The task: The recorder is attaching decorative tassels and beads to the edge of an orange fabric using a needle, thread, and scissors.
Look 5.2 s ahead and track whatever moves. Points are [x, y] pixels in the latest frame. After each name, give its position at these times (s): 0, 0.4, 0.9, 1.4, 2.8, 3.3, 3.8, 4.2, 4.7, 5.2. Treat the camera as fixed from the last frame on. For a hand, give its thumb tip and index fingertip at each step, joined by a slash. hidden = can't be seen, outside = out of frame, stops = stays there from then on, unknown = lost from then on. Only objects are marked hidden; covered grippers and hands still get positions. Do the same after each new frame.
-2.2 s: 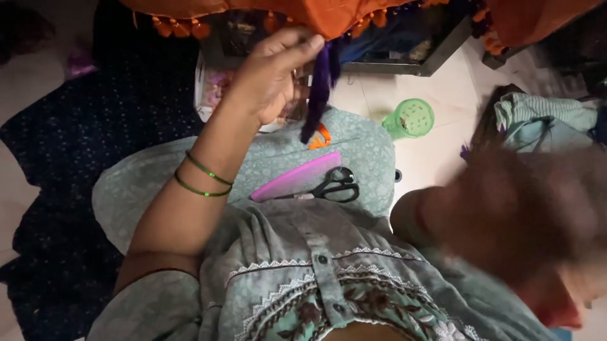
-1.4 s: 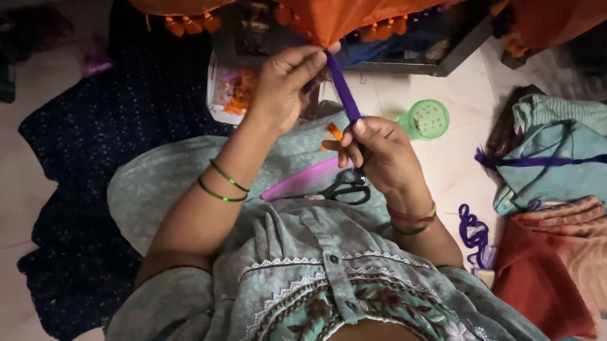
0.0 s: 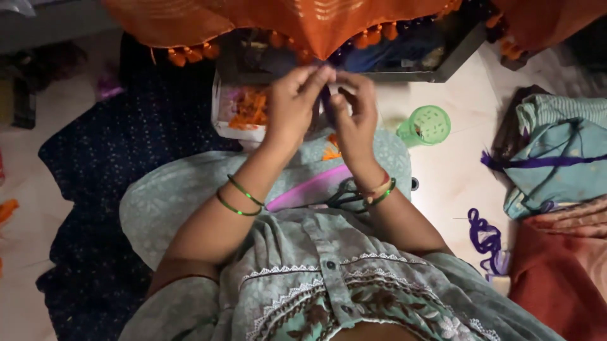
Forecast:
purple thread bundle: [327, 102] [331, 87] [332, 94] [311, 88] [327, 90] [319, 70] [322, 79] [321, 74] [321, 93] [305, 100]
orange tasselled fabric: [322, 19] [333, 1] outside outside [326, 25] [325, 27] [328, 28] [328, 25] [326, 23] [305, 11]
thin gold thread: hidden hidden hidden hidden [325, 80] [352, 78] [341, 67] [332, 57] hidden hidden
left hand: [326, 72]/[331, 77] [330, 90]/[320, 82] [332, 74]/[338, 80] [317, 67]/[321, 65] [325, 61]/[333, 55] [301, 50]/[311, 44] [320, 60]/[328, 59] [325, 61]/[328, 57] [317, 58]/[328, 57] [329, 69]/[329, 61]
right hand: [331, 87]/[332, 88] [337, 64]/[325, 77] [340, 96]/[328, 108] [377, 179]/[380, 167] [344, 90]/[340, 95] [375, 91]/[370, 97] [427, 75]/[418, 73] [348, 101]/[354, 60] [342, 105]/[340, 79] [335, 27]/[330, 26]

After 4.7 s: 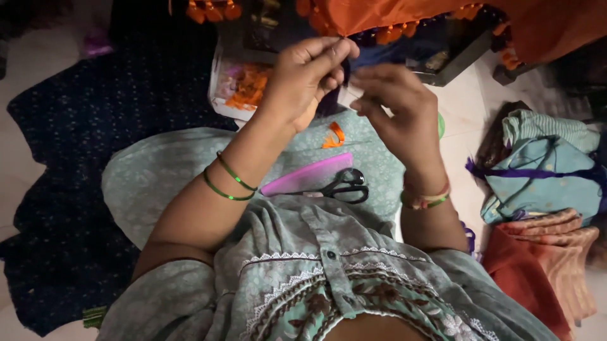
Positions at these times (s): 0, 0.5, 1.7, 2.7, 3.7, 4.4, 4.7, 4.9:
purple thread bundle: [340, 83] [320, 89] [329, 83] [327, 90] hidden [343, 68] [330, 67] [323, 73]
orange tasselled fabric: [356, 11] outside outside outside outside outside outside [354, 6]
thin gold thread: hidden hidden [345, 52] hidden hidden [347, 61] [347, 62] [357, 65]
left hand: [341, 47]/[351, 47] [351, 60]/[350, 52] [338, 59]/[339, 53] [337, 65]/[334, 61] [330, 57]/[332, 50] [344, 67]/[337, 64] [341, 66]/[340, 59] [339, 68]/[337, 59]
right hand: [364, 98]/[367, 70] [372, 15]/[368, 13] [360, 63]/[357, 55] [344, 57]/[350, 45] [334, 25]/[330, 18] [355, 59]/[351, 58] [353, 64]/[354, 62] [377, 67]/[374, 57]

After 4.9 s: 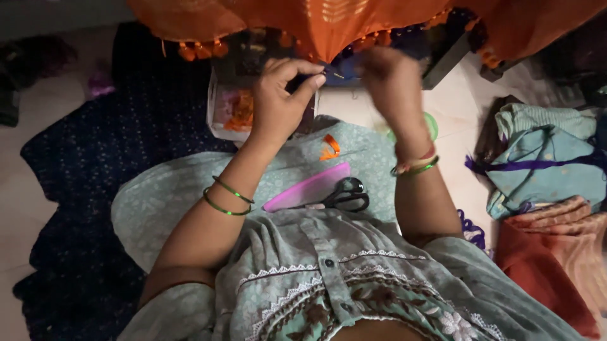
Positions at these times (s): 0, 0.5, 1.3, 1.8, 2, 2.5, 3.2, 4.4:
purple thread bundle: [305, 85] [308, 88] [325, 87] [321, 95] [319, 83] [318, 99] [317, 99] [329, 84]
orange tasselled fabric: [327, 21] [328, 31] [344, 3] [349, 2] [346, 4] [335, 21] [336, 24] outside
thin gold thread: [338, 75] [325, 76] [332, 54] [332, 54] [323, 53] [327, 55] [321, 71] [333, 80]
left hand: [320, 79]/[317, 71] [322, 86]/[315, 80] [173, 235]/[167, 226] [174, 225]/[157, 227] [176, 232]/[161, 227] [221, 212]/[216, 210] [310, 75]/[305, 68] [331, 94]/[331, 90]
right hand: [358, 74]/[354, 65] [333, 73]/[332, 72] [339, 61]/[341, 63] [335, 61]/[338, 63] [329, 63]/[331, 63] [332, 62]/[333, 61] [334, 74]/[336, 74] [337, 79]/[343, 75]

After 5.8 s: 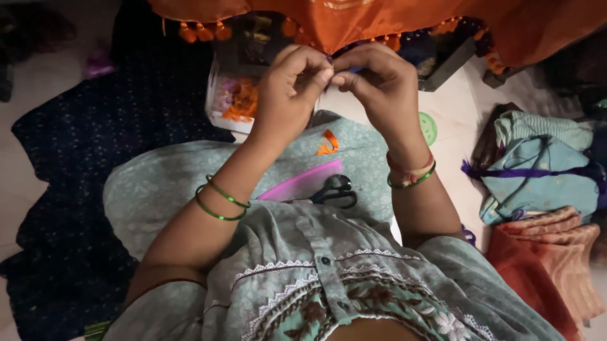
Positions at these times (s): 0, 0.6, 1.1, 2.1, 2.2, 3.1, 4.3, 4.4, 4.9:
purple thread bundle: [326, 74] [321, 73] [324, 102] [319, 96] [322, 96] [320, 90] [327, 98] [327, 94] [328, 83]
orange tasselled fabric: [332, 19] [331, 15] [345, 15] outside outside outside [346, 15] [345, 15] [340, 14]
thin gold thread: [329, 83] [334, 84] [337, 63] [335, 66] [343, 71] [318, 35] [343, 70] [346, 66] [330, 69]
left hand: [327, 71]/[322, 72] [327, 89]/[323, 85] [318, 70]/[335, 46] [320, 61]/[311, 65] [326, 70]/[317, 71] [323, 63]/[319, 64] [337, 75]/[328, 68] [332, 71]/[323, 64] [309, 64]/[317, 57]
right hand: [337, 77]/[337, 68] [345, 58]/[350, 56] [341, 77]/[340, 77] [366, 82]/[348, 67] [364, 73]/[356, 63] [333, 64]/[339, 37] [344, 77]/[350, 71] [353, 72]/[359, 70] [347, 69]/[356, 72]

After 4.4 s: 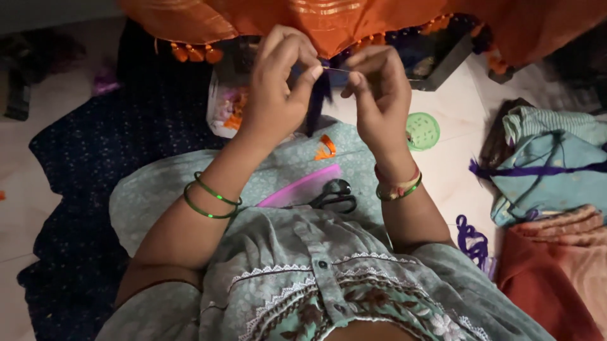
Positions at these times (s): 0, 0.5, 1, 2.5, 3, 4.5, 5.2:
purple thread bundle: [319, 97] [319, 86] [305, 85] [305, 56] [305, 92] [291, 63] [299, 79]
black-handled scissors: [325, 199] [325, 199] [325, 199] [377, 230] [381, 210] [368, 111] [379, 67]
orange tasselled fabric: [332, 19] [312, 23] [302, 11] [292, 2] [301, 5] [304, 9] [305, 1]
thin gold thread: [336, 69] [321, 72] [312, 58] hidden hidden hidden hidden
left hand: [322, 74]/[312, 68] [300, 68]/[307, 61] [310, 73]/[307, 74] [313, 51]/[307, 52] [315, 48]/[310, 48] [302, 25]/[308, 23] [306, 44]/[312, 44]
right hand: [344, 74]/[350, 72] [338, 72]/[347, 74] [316, 101]/[318, 99] [389, 219]/[383, 234] [396, 242]/[387, 229] [379, 160]/[392, 152] [395, 111]/[415, 88]

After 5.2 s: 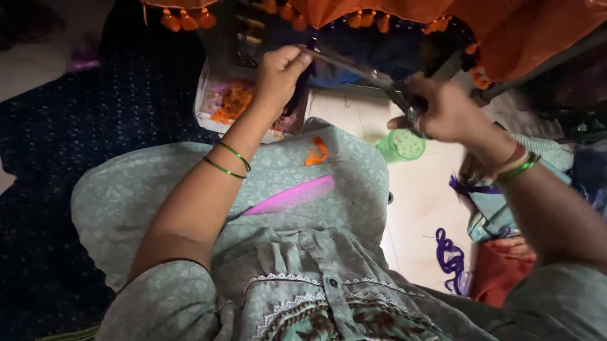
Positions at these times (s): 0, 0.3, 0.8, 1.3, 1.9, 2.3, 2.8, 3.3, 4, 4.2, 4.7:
purple thread bundle: [300, 87] [299, 91] [284, 123] [257, 187] [264, 135] hidden hidden hidden hidden hidden hidden
black-handled scissors: [381, 81] [377, 76] [373, 154] [359, 222] stops
orange tasselled fabric: [337, 8] [336, 12] outside stops
left hand: [309, 55]/[314, 56] [310, 61]/[315, 66] [282, 110]/[288, 114] [242, 216]/[251, 220] [222, 149]/[230, 150] [214, 106]/[204, 103] [217, 125]/[203, 123] [289, 154]/[285, 125] [287, 161]/[280, 138] [295, 160]/[290, 146] [275, 109]/[265, 91]
right hand: [391, 124]/[409, 104] [384, 120]/[405, 93] [388, 176]/[384, 164] [323, 190]/[316, 186] [300, 121]/[289, 109] [322, 111]/[324, 93] [313, 123]/[313, 114] [284, 132]/[286, 125] [315, 123]/[319, 116] [298, 137]/[300, 131] [425, 81]/[423, 85]

